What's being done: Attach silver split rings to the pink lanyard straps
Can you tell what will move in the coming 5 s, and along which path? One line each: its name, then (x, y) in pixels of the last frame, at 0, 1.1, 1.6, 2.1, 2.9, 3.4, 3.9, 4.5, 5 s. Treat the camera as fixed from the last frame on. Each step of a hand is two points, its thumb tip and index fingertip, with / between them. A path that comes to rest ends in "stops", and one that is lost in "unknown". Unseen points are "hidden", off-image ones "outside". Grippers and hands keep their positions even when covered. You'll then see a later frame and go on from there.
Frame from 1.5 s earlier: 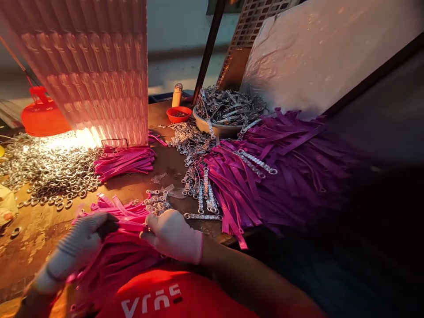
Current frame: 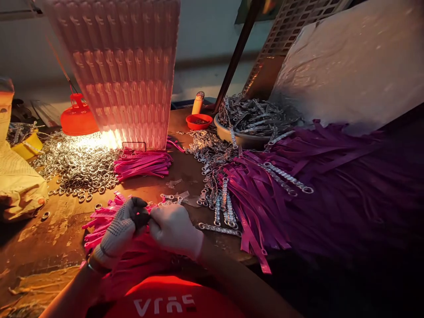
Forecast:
pink lanyard strap: hidden (158, 171) (150, 205) (144, 209) hidden hidden hidden hidden hidden
silver split ring: (146, 213) (164, 181) hidden hidden hidden hidden hidden hidden hidden
left hand: (150, 213)/(145, 206) (158, 169)/(155, 176) (152, 209)/(152, 214) (147, 214)/(150, 218) (108, 197)/(113, 188) (122, 197)/(137, 191) (134, 219)/(135, 202) (126, 206)/(128, 194) (132, 211)/(135, 206)
right hand: (152, 219)/(155, 223) (166, 183)/(160, 179) (157, 206)/(156, 205) (150, 213)/(148, 203) (186, 200)/(185, 196) (196, 194)/(192, 195) (141, 220)/(136, 216) (133, 204)/(136, 205) (135, 182)/(139, 184)

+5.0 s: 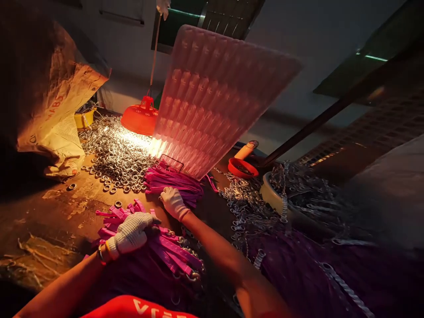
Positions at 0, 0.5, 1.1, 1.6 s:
pink lanyard strap: (166, 188) (144, 231) (164, 229) (165, 244)
left hand: (158, 227)/(161, 223) (145, 200)/(146, 202) (156, 225)/(161, 218) (169, 242)/(161, 254)
right hand: (163, 194)/(165, 197) (145, 226)/(144, 232) (175, 234)/(167, 225) (179, 244)/(174, 240)

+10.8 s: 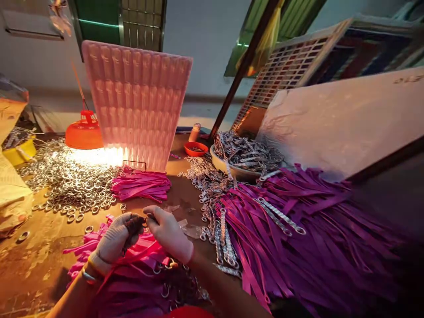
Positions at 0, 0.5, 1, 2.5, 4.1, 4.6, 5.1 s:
pink lanyard strap: (140, 234) (132, 231) hidden hidden hidden hidden hidden
silver split ring: hidden hidden hidden hidden (134, 231) (140, 229) (139, 223)
silver metal clasp: hidden hidden hidden hidden (199, 196) (169, 214) (143, 215)
left hand: (142, 219)/(142, 227) (128, 202)/(127, 207) (134, 218)/(133, 226) (139, 230)/(138, 235) (140, 225)/(141, 218) (139, 222)/(140, 216) (138, 221)/(140, 222)
right hand: (148, 219)/(141, 212) (144, 230)/(145, 232) (137, 226)/(143, 226) (144, 220)/(142, 221) (200, 199)/(199, 199) (171, 209)/(169, 208) (141, 218)/(139, 213)

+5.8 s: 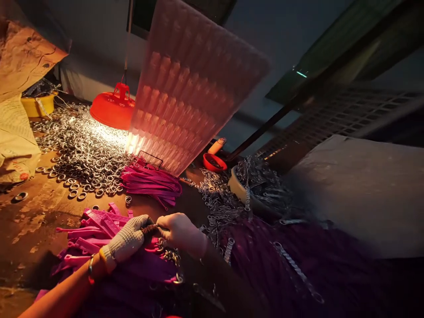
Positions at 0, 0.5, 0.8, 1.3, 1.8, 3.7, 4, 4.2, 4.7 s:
pink lanyard strap: hidden (167, 191) (166, 191) (151, 217) (148, 224) hidden hidden hidden hidden
silver split ring: (154, 228) (137, 228) (142, 222) (161, 219) hidden hidden hidden hidden hidden
silver split ring: hidden hidden hidden hidden hidden (143, 229) (141, 224) (154, 215) (149, 225)
left hand: (157, 226)/(150, 234) (147, 213)/(147, 209) (149, 213)/(151, 208) (154, 216)/(151, 223) (153, 223)/(148, 230) (142, 208)/(146, 211) unknown
right hand: (155, 228)/(161, 235) (176, 194)/(173, 199) (177, 193)/(174, 198) (162, 221)/(157, 216) (156, 222)/(154, 220) (157, 234)/(151, 230) (145, 224)/(144, 218) (157, 212)/(158, 209) (152, 226)/(152, 230)

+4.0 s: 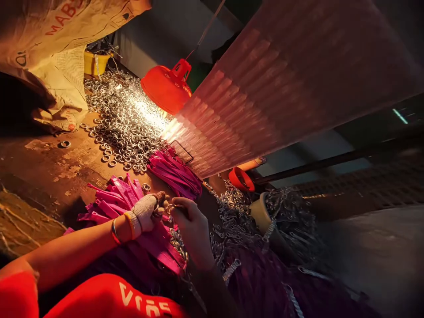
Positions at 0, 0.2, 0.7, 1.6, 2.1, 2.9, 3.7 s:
pink lanyard strap: hidden hidden hidden (170, 194) (169, 233) (172, 243) (168, 241)
silver split ring: (166, 206) (180, 203) (170, 209) (178, 216) hidden hidden hidden
right hand: (170, 208)/(170, 202) (184, 202)/(184, 199) (172, 212)/(171, 215) (181, 212)/(176, 217) (183, 240)/(175, 239) (180, 243)/(175, 232) (166, 251)/(174, 245)

